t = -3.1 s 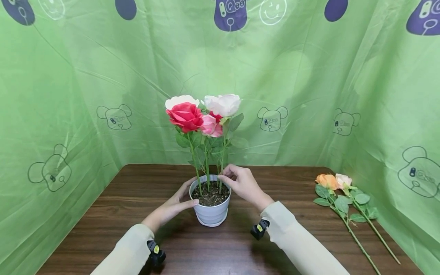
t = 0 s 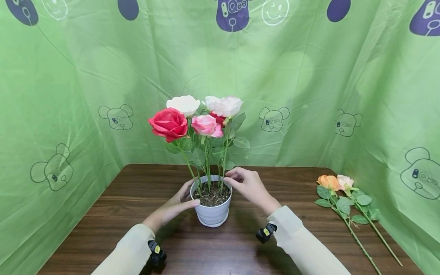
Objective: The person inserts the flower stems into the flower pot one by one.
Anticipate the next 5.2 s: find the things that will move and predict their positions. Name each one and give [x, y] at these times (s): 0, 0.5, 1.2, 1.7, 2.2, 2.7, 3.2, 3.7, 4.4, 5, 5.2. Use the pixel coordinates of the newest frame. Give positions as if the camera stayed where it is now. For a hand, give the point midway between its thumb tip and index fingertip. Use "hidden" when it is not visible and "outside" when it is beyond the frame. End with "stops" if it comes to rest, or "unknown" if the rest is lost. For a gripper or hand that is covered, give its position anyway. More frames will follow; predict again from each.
orange rose: [340, 213] [340, 213] [340, 213] [340, 213] [340, 213] [338, 214] [335, 213] [328, 205] [311, 182] [291, 158] [284, 152]
right hand: [224, 179] [244, 184] [289, 197] [321, 212] [349, 226] [350, 232] [348, 230] [336, 220] [315, 202] [292, 185] [284, 182]

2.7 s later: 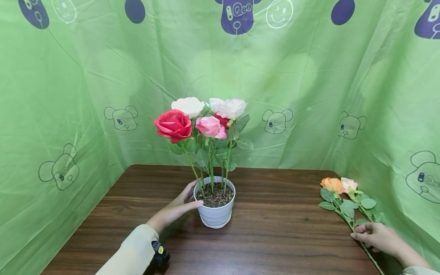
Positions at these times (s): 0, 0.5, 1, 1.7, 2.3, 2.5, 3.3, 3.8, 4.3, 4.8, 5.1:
orange rose: [343, 215] [340, 213] [333, 205] [316, 182] [296, 159] [289, 153] [267, 138] [251, 130] [228, 134] [215, 141] [214, 141]
right hand: [354, 236] [352, 233] [340, 223] [319, 205] [296, 187] [288, 184] [260, 169] [244, 163] [224, 163] [214, 168] [212, 170]

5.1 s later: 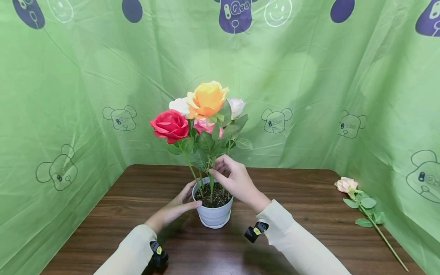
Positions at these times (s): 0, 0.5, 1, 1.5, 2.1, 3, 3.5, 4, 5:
orange rose: [211, 141] [210, 144] [206, 153] [199, 155] [213, 151] [209, 151] stops
right hand: [210, 170] [208, 176] [203, 180] [204, 184] [207, 186] [206, 187] [205, 186] [206, 185] [244, 188]

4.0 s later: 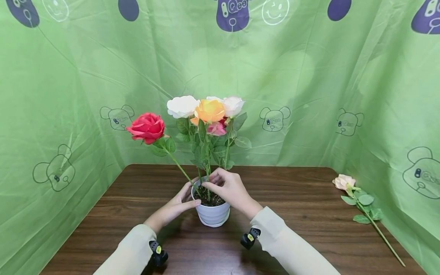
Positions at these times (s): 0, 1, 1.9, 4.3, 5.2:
pale peach rose: [363, 209] [363, 209] [363, 209] hidden [342, 176]
right hand: [205, 184] [243, 186] [299, 196] unknown

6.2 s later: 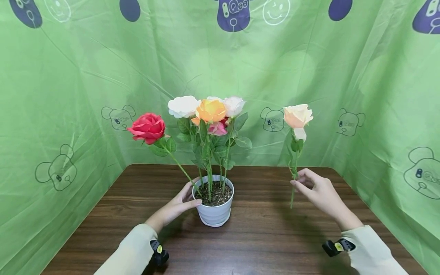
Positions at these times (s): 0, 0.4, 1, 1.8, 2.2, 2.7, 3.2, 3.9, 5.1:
pale peach rose: [297, 148] [276, 142] [255, 137] [225, 152] [222, 156] [218, 161] stops
right hand: [295, 183] [272, 175] [241, 173] [219, 180] [217, 183] [217, 187] stops

